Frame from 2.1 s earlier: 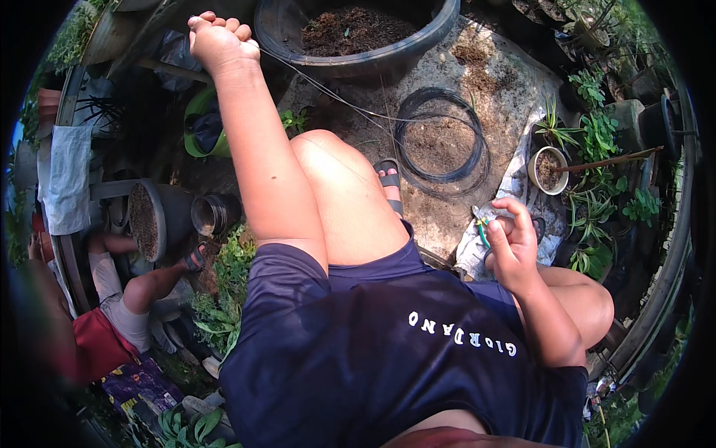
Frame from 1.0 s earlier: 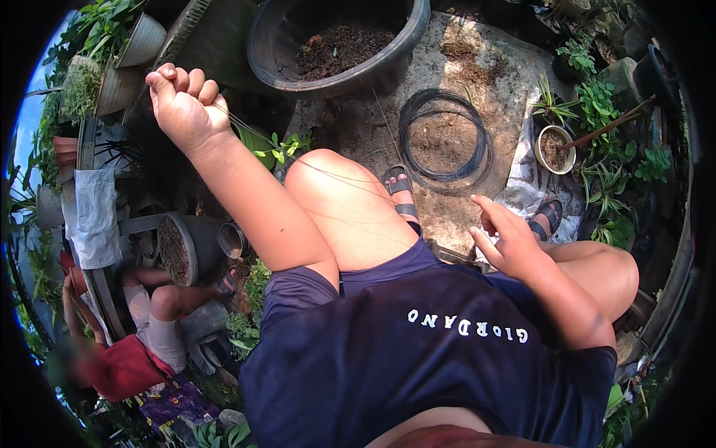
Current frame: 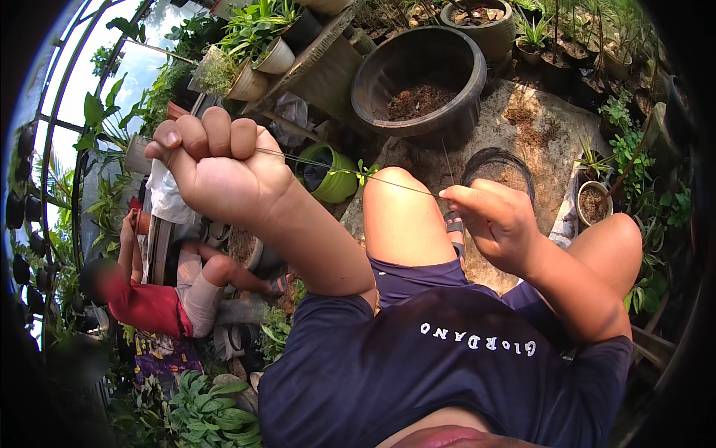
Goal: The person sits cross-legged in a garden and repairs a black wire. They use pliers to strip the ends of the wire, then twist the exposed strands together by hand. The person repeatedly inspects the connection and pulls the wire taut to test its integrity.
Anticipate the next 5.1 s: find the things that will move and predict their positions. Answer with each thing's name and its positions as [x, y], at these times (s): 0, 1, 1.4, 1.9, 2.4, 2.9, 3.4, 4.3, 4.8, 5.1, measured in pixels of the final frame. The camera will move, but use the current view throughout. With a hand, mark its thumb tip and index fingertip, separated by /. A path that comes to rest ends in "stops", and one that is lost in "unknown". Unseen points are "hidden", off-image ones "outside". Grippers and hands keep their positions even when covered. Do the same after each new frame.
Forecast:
thin black wire strands: [336, 169] [360, 200] [367, 202] [382, 204] [373, 211] [389, 212] [395, 210] [384, 216] [377, 231] [377, 231]
left hand: [150, 138]/[173, 146] [204, 157]/[217, 166] [254, 159]/[269, 165] [307, 171]/[319, 171] [297, 187]/[309, 185] [283, 201]/[294, 200] [282, 208]/[292, 206] [287, 218]/[289, 223] [464, 220]/[469, 208] [462, 224]/[467, 217]
right hand: [458, 212]/[448, 194] [473, 244]/[454, 224] [473, 231]/[467, 223] [466, 232]/[461, 224] [474, 227]/[469, 222] [478, 220]/[469, 212] [479, 209]/[476, 202] [481, 211]/[472, 203] [470, 223]/[467, 219] [498, 220]/[493, 197]

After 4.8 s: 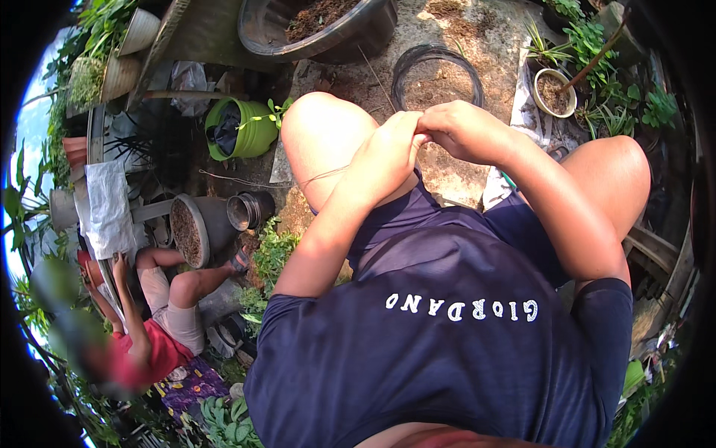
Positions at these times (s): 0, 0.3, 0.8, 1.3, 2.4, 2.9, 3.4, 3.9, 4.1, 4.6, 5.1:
green and yellow pliers: [508, 180] [508, 180] [508, 180] [503, 164] [463, 173] [442, 166] [433, 169] [435, 172] [438, 172] [443, 174] [451, 181]
thin black wire strands: [313, 179] [314, 179] [318, 192] [323, 188] [328, 186] [321, 191] [310, 196] [317, 196] [318, 195] [323, 197] [324, 208]
left hand: [422, 135]/[423, 119] [418, 140]/[422, 129] [409, 148]/[412, 137] [411, 146]/[416, 135] [419, 150]/[424, 138] [409, 146]/[412, 134] [401, 145]/[408, 134] [407, 149]/[412, 138] [408, 150]/[412, 139] [413, 152]/[417, 142] [419, 159]/[421, 150]
right hand: [430, 137]/[424, 133] [464, 126]/[451, 100] [537, 171]/[542, 169] [510, 181]/[511, 172] [479, 209]/[476, 201] [461, 204]/[445, 188] [450, 203]/[440, 192] [451, 189]/[451, 193] [456, 195]/[444, 188] [459, 198]/[446, 189] [463, 205]/[454, 199]

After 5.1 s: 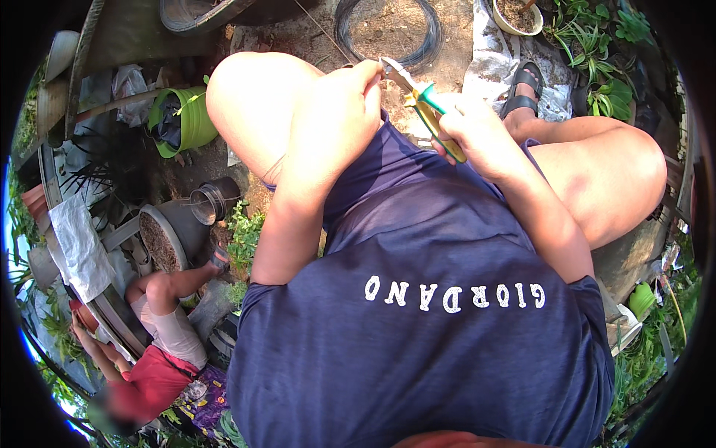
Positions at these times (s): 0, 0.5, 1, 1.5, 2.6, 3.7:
green and yellow pliers: [421, 99] [428, 89] [492, 92] [473, 91] stops
thin black wire strands: [272, 168] [241, 146] outside [564, 32] hidden outside
left hand: [375, 81]/[375, 72] [359, 63]/[363, 47] [523, 80]/[554, 66] [485, 135]/[492, 135] outside [472, 15]/[463, 27]
right hand: [442, 126]/[429, 123] [449, 119]/[439, 115] [486, 92]/[493, 97] unknown

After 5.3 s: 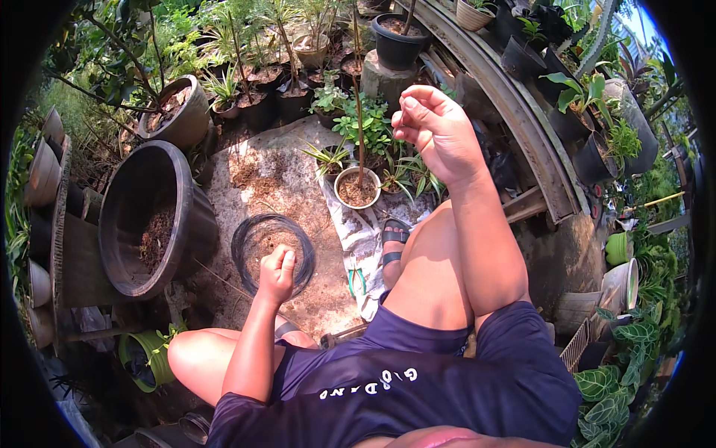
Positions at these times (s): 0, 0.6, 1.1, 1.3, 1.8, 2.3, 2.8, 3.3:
thin black wire strands: [341, 179] [287, 194] [262, 203] [256, 209] [268, 212] [261, 221] [274, 210] [284, 217]
left hand: [292, 253]/[293, 260] [283, 219]/[283, 206] [264, 220]/[264, 211] [257, 222]/[258, 213] [258, 223]/[259, 218] [253, 221]/[250, 219] [277, 223]/[273, 216] [287, 227]/[284, 216]
right hand: [412, 99]/[406, 96] [299, 166]/[296, 157] [266, 183]/[259, 179] [256, 185]/[251, 179] [273, 186]/[265, 176] [274, 208]/[271, 196] [281, 208]/[276, 199] [282, 218]/[275, 208]

